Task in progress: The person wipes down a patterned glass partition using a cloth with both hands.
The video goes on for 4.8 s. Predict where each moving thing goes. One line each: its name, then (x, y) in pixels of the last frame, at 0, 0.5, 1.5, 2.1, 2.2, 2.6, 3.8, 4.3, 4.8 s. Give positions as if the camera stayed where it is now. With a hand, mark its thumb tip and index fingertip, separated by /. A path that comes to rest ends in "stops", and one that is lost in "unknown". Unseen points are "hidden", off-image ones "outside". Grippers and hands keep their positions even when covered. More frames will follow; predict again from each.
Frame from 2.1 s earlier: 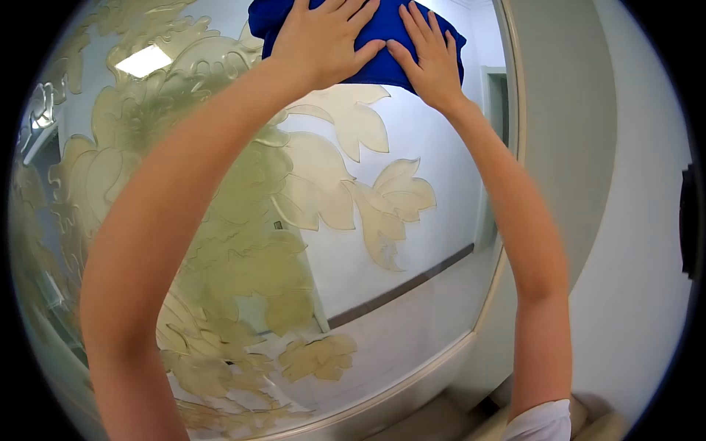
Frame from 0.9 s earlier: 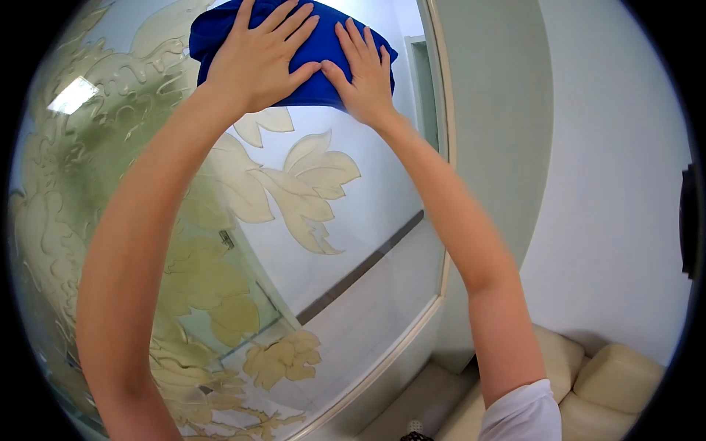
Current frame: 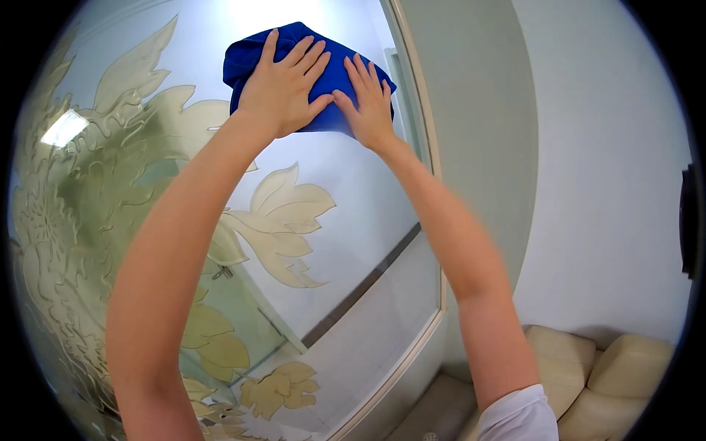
blue cloth: (311, 80) (326, 111) (331, 137) (327, 121) (341, 131) (322, 103) (328, 102) (326, 93) (329, 96)
right hand: (332, 95)/(346, 62) (342, 127)/(359, 91) (350, 153)/(363, 110) (351, 132)/(356, 89) (360, 139)/(363, 96) (347, 114)/(345, 70) (357, 99)/(354, 57) (359, 81)/(351, 50) (369, 75)/(357, 52)

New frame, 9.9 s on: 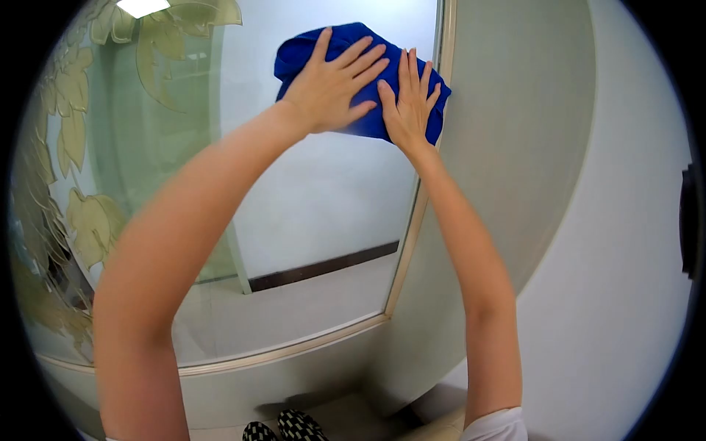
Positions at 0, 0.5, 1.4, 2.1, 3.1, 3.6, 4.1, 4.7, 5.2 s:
blue cloth: (363, 84) (362, 85) (353, 89) (350, 95) (342, 89) (334, 90) (331, 88) (331, 81) (333, 87)
right hand: (379, 87)/(404, 52) (376, 96)/(387, 62) (369, 100)/(379, 64) (369, 97)/(383, 62) (364, 99)/(378, 59) (356, 104)/(372, 60) (353, 98)/(370, 55) (354, 100)/(372, 58) (356, 105)/(373, 61)

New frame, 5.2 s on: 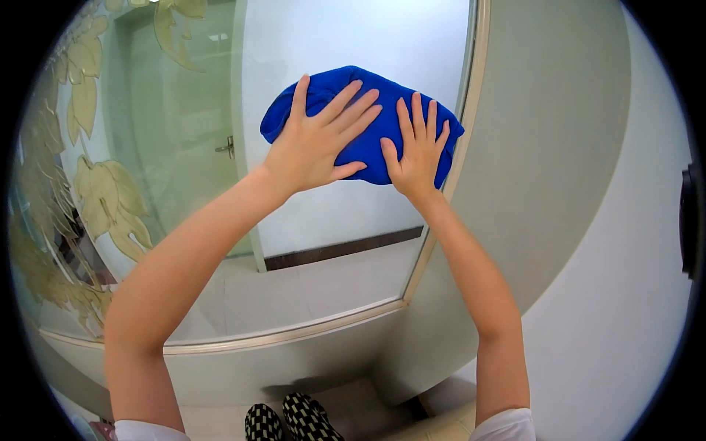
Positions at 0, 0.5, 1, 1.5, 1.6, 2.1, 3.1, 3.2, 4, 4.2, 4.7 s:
blue cloth: (363, 127) (366, 129) (369, 131) (364, 131) (365, 134) (362, 132) (369, 133) (367, 139) (376, 153) (376, 156) (379, 160)

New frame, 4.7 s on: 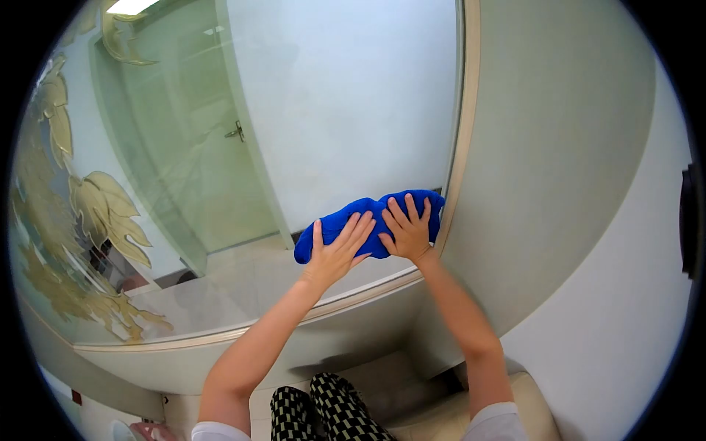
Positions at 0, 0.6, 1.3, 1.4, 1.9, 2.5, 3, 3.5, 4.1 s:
blue cloth: (372, 226) (373, 229) (379, 237) (380, 239) (376, 238) (371, 235) (370, 242) stops
left hand: (365, 254)/(369, 221) (368, 253)/(372, 223) (366, 256)/(379, 230) (365, 258)/(379, 233) (364, 262)/(367, 236) (362, 258)/(360, 231) (360, 261)/(359, 236) (361, 268)/(362, 242) (366, 267)/(355, 245)
right hand: (378, 233)/(378, 210) (380, 231)/(385, 208) (383, 242)/(390, 222) (383, 245)/(388, 226) (382, 243)/(378, 225) (376, 240)/(379, 219) (374, 247)/(376, 229) (376, 253)/(373, 237) (377, 247)/(373, 231)

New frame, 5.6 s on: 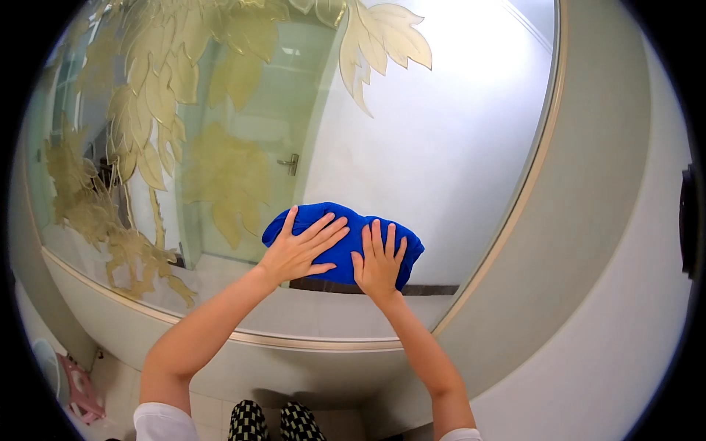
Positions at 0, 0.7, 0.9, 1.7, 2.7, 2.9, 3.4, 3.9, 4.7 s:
blue cloth: (345, 245) (358, 209) (360, 222) (346, 192) (343, 193) (349, 190) (351, 190) (353, 182) (350, 188)
left hand: (334, 266)/(344, 229) (350, 245)/(363, 194) (354, 249)/(364, 198) (345, 206)/(355, 162) (336, 212)/(351, 166) unknown
right hand: (354, 251)/(364, 225) (373, 220)/(381, 183) (375, 225)/(382, 188) (368, 195)/(389, 160) (369, 195)/(388, 160) (369, 196)/(387, 162) (372, 192)/(389, 159) (373, 180)/(392, 148) (364, 184)/(383, 153)

